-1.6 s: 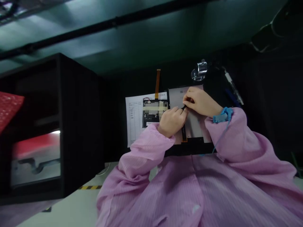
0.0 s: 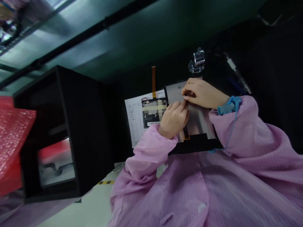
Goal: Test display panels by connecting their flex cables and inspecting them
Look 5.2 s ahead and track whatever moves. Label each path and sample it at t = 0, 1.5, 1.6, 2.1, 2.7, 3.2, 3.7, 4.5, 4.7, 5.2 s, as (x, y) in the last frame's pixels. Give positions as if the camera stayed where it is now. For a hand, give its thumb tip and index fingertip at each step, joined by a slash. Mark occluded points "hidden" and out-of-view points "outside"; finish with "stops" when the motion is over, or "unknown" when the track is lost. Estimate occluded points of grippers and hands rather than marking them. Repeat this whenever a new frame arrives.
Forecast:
left hand: (189, 110)/(189, 105) (182, 102)/(187, 98) (179, 100)/(186, 96) (181, 99)/(180, 97) (176, 101)/(179, 99) (179, 101)/(181, 100) (181, 102)/(183, 101) (183, 104)/(185, 103) (182, 104)/(184, 102) (182, 103)/(184, 100)
right hand: (186, 96)/(184, 97) (190, 88)/(190, 93) (186, 92)/(185, 97) (181, 102)/(179, 102) (183, 98)/(183, 94) (182, 100)/(181, 95) (180, 104)/(180, 97) (188, 105)/(181, 100) (185, 106)/(179, 100) (191, 106)/(185, 98)

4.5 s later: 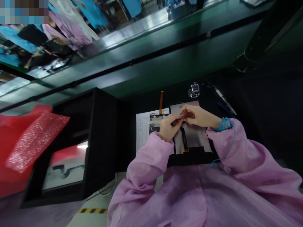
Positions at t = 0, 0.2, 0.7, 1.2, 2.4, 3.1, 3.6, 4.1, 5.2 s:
orange flex cable: (161, 102) (161, 102) (161, 102) (161, 102) (161, 102) (162, 99) (162, 99) (166, 111) (163, 112)
left hand: (182, 120)/(185, 119) (182, 119)/(184, 118) (182, 118)/(184, 116) (180, 118)/(183, 116) (179, 117)/(180, 115) (163, 108)/(161, 107) (164, 103)/(166, 109) (168, 110)/(172, 112) (174, 118)/(174, 123)
right hand: (187, 120)/(181, 116) (185, 121)/(180, 116) (189, 121)/(184, 115) (206, 105)/(206, 102) (207, 106)/(204, 100) (194, 109)/(192, 107) (182, 114)/(180, 121) (180, 121)/(180, 121) (180, 120)/(182, 121)

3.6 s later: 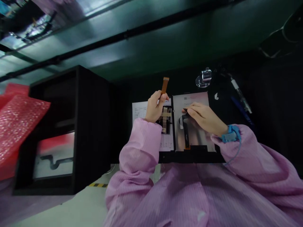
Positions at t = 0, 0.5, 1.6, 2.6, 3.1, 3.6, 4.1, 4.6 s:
orange flex cable: (164, 87) (168, 102) (164, 104) (164, 104) (164, 104) (164, 104) (170, 105) (170, 105)
left hand: (166, 93)/(168, 100) (171, 102)/(175, 104) (177, 112)/(176, 117) (178, 112)/(178, 117) (180, 112)/(178, 117) (182, 112)/(179, 116) (168, 132)/(167, 124) (169, 135)/(170, 124)
right hand: (188, 109)/(184, 116) (184, 115)/(183, 116) (183, 115)/(185, 115) (183, 114)/(185, 116) (183, 116)/(184, 117) (182, 116)/(184, 117) (195, 104)/(192, 102) (215, 122)/(212, 115)

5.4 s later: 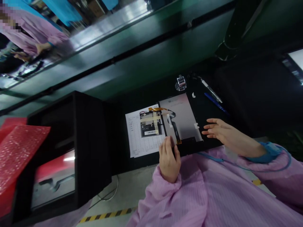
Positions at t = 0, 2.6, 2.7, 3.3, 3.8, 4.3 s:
tablet display panel with silver back: (180, 122) hidden (161, 114) stops
clear protective film: hidden hidden (160, 114) (163, 114) (173, 127) (159, 108)
right hand: (208, 127)/(206, 121) (165, 123)/(159, 115) (170, 123)/(164, 116) (179, 79)/(179, 84) (193, 136)/(199, 143) (149, 100)/(154, 106)

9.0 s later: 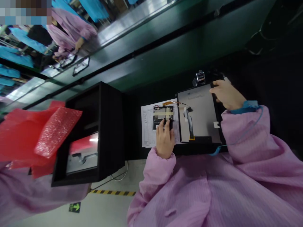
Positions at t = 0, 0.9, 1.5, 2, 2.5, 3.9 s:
tablet display panel with silver back: hidden (194, 118) (216, 109) (199, 118) (193, 119) (193, 119)
orange flex cable: (170, 103) (175, 106) (174, 107) (174, 109) (173, 109) (164, 94)
left hand: (171, 128)/(170, 121) (174, 105)/(174, 110) (167, 103)/(167, 109) (175, 107)/(172, 113) (177, 109)/(175, 114) (183, 110)/(186, 111)

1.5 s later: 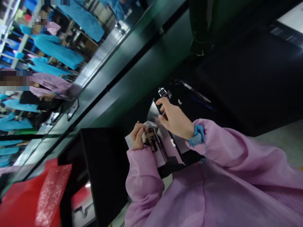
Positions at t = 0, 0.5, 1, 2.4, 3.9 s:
tablet display panel with silver back: (168, 131) (170, 135) (166, 137) stops
orange flex cable: (150, 129) (152, 129) (151, 129) (136, 120) (136, 120)
left hand: (142, 128)/(146, 132) (150, 129)/(150, 134) (153, 129)/(154, 133) (158, 129)/(162, 127) (163, 128)/(166, 121)
right hand: (162, 115)/(155, 105) (176, 112)/(173, 104) (160, 128)/(160, 129) (182, 98)/(176, 97) (177, 101)/(179, 103)

